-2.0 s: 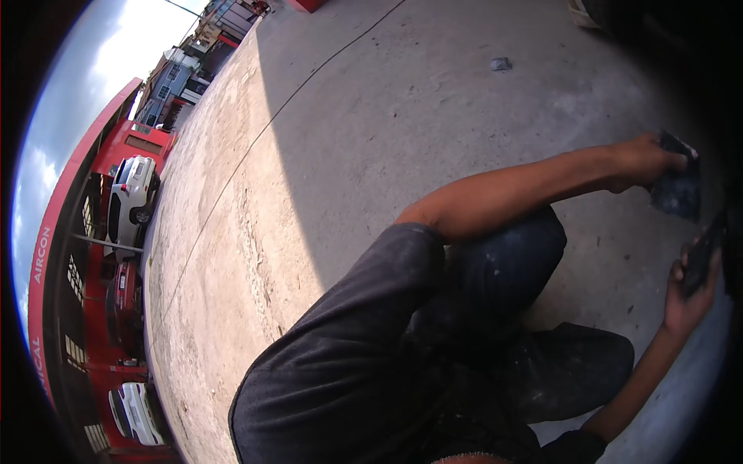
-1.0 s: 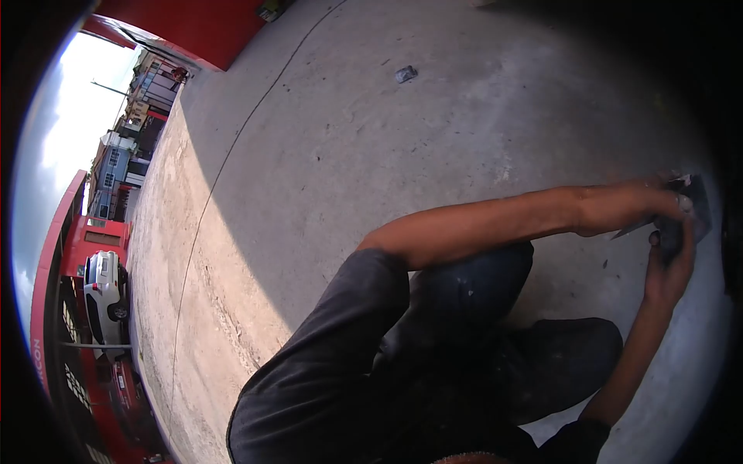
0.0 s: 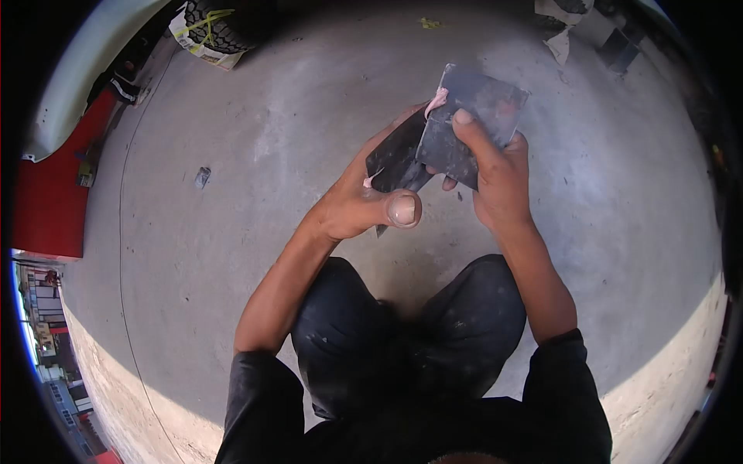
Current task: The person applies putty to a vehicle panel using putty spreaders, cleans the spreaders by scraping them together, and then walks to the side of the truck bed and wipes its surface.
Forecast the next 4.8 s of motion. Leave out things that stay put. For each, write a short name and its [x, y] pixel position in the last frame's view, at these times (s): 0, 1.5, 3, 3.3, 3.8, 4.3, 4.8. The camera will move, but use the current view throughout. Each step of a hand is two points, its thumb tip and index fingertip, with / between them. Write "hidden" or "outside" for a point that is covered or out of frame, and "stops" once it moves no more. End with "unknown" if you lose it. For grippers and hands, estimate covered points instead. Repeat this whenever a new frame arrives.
larger gray putty spreader: [397, 162] [431, 172] [414, 230] [414, 192] [442, 124] [472, 124] [505, 143]
smaller gray putty spreader: [470, 124] [482, 127] [432, 104] [398, 86] [346, 83] [363, 100] [371, 107]
left hand: [429, 200]/[432, 121] [405, 143]/[458, 136] [425, 122]/[418, 158] [396, 102]/[387, 139] [343, 93]/[346, 94] [365, 102]/[365, 85] [374, 108]/[374, 93]
right hand: [455, 116]/[446, 115] [468, 133]/[458, 127] [452, 133]/[441, 164] [409, 189]/[412, 185] [484, 124]/[459, 122] [490, 119]/[475, 99] [512, 112]/[461, 110]

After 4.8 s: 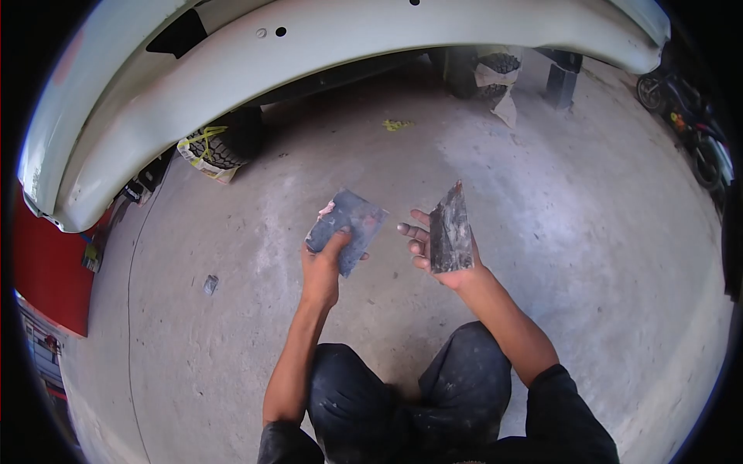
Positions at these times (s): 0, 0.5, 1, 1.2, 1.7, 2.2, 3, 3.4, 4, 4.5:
larger gray putty spreader: [450, 232] [431, 239] [430, 221] [427, 221] [411, 240] [427, 224] [434, 226] [431, 223] [415, 232] [455, 204]
smaller gray putty spreader: [346, 230] [344, 229] [353, 237] [358, 238] [367, 263] [370, 247] [384, 248] [379, 244] [369, 262] [370, 247]
left hand: [347, 231]/[347, 218] [346, 232]/[347, 221] [354, 241]/[355, 220] [361, 246]/[362, 227] [409, 279]/[397, 244] [379, 256]/[385, 231] [387, 240]/[390, 245] [367, 232]/[381, 233] [376, 257]/[390, 231] [371, 238]/[374, 239]
right hand: [450, 206]/[413, 216] [443, 206]/[412, 216] [433, 207]/[422, 206] [424, 210]/[418, 207] [402, 244]/[403, 250] [415, 218]/[409, 211] [430, 213]/[423, 207] [425, 215]/[419, 209] [400, 231]/[396, 227] [464, 193]/[459, 188]

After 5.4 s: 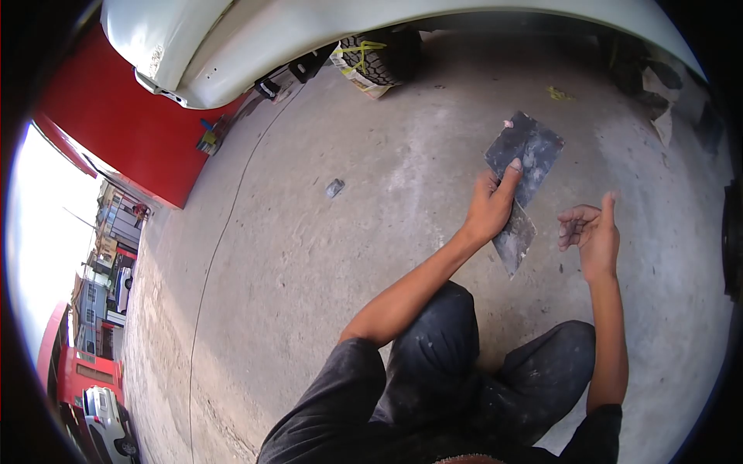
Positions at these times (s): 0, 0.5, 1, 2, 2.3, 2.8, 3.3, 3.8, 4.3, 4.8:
larger gray putty spreader: [524, 157] [507, 153] [509, 164] [528, 172] [535, 179] [540, 229] [543, 199] [549, 202] [565, 206] [545, 212]
smaller gray putty spreader: [513, 238] [537, 231] [570, 211] [603, 210] [600, 199] [568, 216] [663, 260] [633, 249] [613, 207] [598, 212]
left hand: [518, 164]/[523, 188] [501, 158]/[507, 162] [504, 164]/[502, 162] [523, 171]/[525, 168] [533, 184]/[534, 178] [572, 256]/[562, 221] [541, 195]/[534, 189] [548, 198]/[545, 197] [539, 221]/[578, 187] [526, 230]/[556, 201]
right hand: [600, 191]/[565, 214] [554, 226]/[550, 227] [579, 204]/[574, 198] [613, 194]/[604, 180] [602, 189]/[599, 179] [568, 215]/[562, 205] [661, 248]/[658, 242] [634, 242]/[631, 240] [613, 194]/[609, 189] [593, 204]/[588, 200]

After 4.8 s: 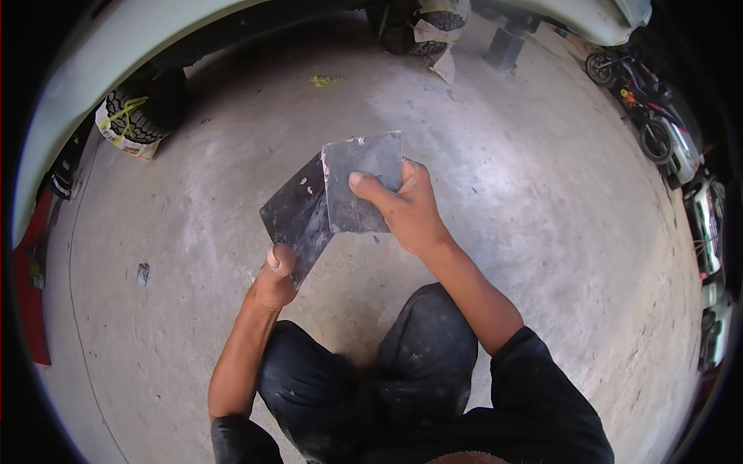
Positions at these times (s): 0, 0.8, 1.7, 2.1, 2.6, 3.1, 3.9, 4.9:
larger gray putty spreader: [300, 217] [273, 209] [285, 202] [295, 198] [289, 184] [298, 222] [305, 273] [305, 208]
smaller gray putty spreader: [363, 183] [343, 200] [298, 263] [309, 253] [377, 176] [359, 184] [318, 239] [361, 179]
left hand: [275, 254]/[316, 195] [207, 240]/[281, 176] [225, 235]/[277, 183] [231, 216]/[311, 196] [274, 186]/[283, 189] [258, 208]/[306, 183] [302, 230]/[326, 206] [303, 205]/[307, 193]
right hand: [353, 179]/[348, 177] [334, 197]/[328, 195] [299, 274]/[296, 261] [300, 255]/[296, 240] [380, 161]/[365, 163] [352, 170]/[349, 168] [308, 234]/[303, 225] [355, 166]/[352, 163]

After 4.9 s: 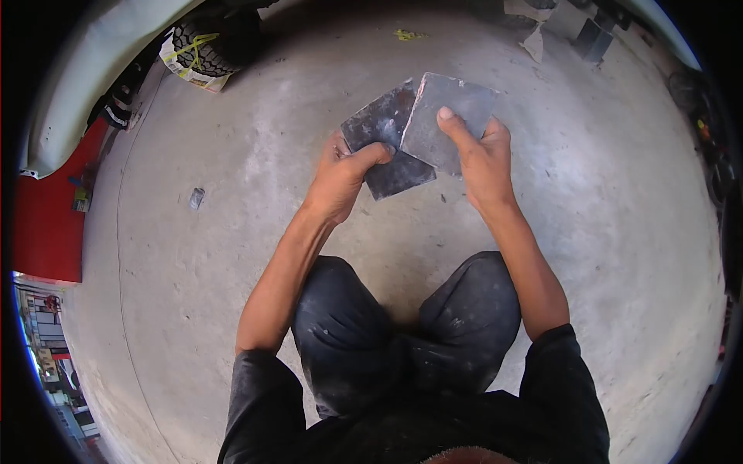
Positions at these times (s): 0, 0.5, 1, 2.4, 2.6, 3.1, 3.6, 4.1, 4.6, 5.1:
larger gray putty spreader: [385, 142] [371, 158] [391, 223] [377, 181] [387, 174] [390, 214] [377, 217] [362, 197] [413, 147] [474, 124]
smaller gray putty spreader: [449, 123] [415, 149] [403, 157] [425, 146] [448, 126] [390, 164] [444, 107] [359, 95] [327, 101] [343, 115]
left hand: [385, 137]/[390, 128] [432, 184]/[417, 139] [436, 201]/[425, 145] [430, 201]/[415, 141] [424, 192]/[414, 132] [390, 144]/[405, 134] [395, 136]/[398, 158] [353, 108]/[363, 148] [332, 112]/[337, 112] [342, 113]/[345, 114]
right hand: [446, 108]/[442, 106] [404, 151]/[403, 149] [395, 166]/[395, 163] [413, 140]/[412, 137] [432, 119]/[424, 123] [384, 179]/[390, 173] [471, 100]/[445, 100] [471, 109]/[448, 126] [426, 130]/[420, 130] [495, 90]/[447, 102]

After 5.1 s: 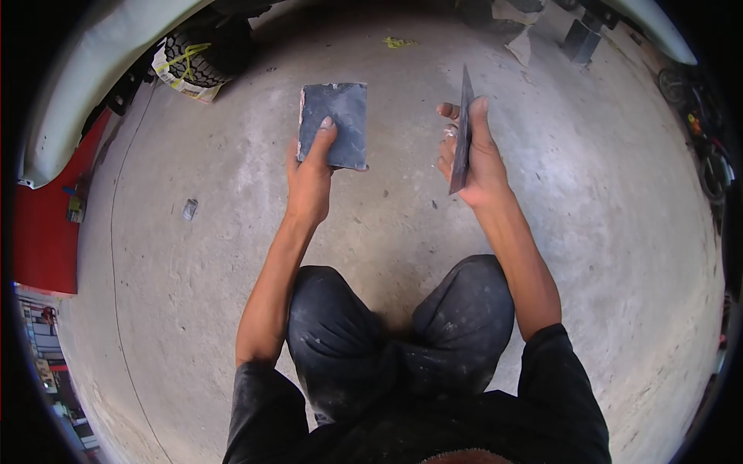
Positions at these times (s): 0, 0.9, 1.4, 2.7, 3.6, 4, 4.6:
larger gray putty spreader: [462, 131] [436, 136] [427, 147] [402, 162] [386, 173] [392, 162] [375, 191]
smaller gray putty spreader: [333, 125] [340, 130] [366, 151] [349, 186] [345, 185] [343, 168] [358, 136]
left hand: [332, 124]/[335, 124] [339, 132]/[345, 116] [404, 169]/[386, 125] [366, 172]/[382, 154] [391, 189]/[395, 155] [349, 168]/[381, 140] [295, 122]/[385, 115]
right hand: [482, 97]/[435, 110] [457, 103]/[417, 100] [415, 132]/[409, 129] [384, 169]/[381, 161] [375, 181]/[373, 172] [382, 170]/[384, 163] [369, 198]/[371, 179]

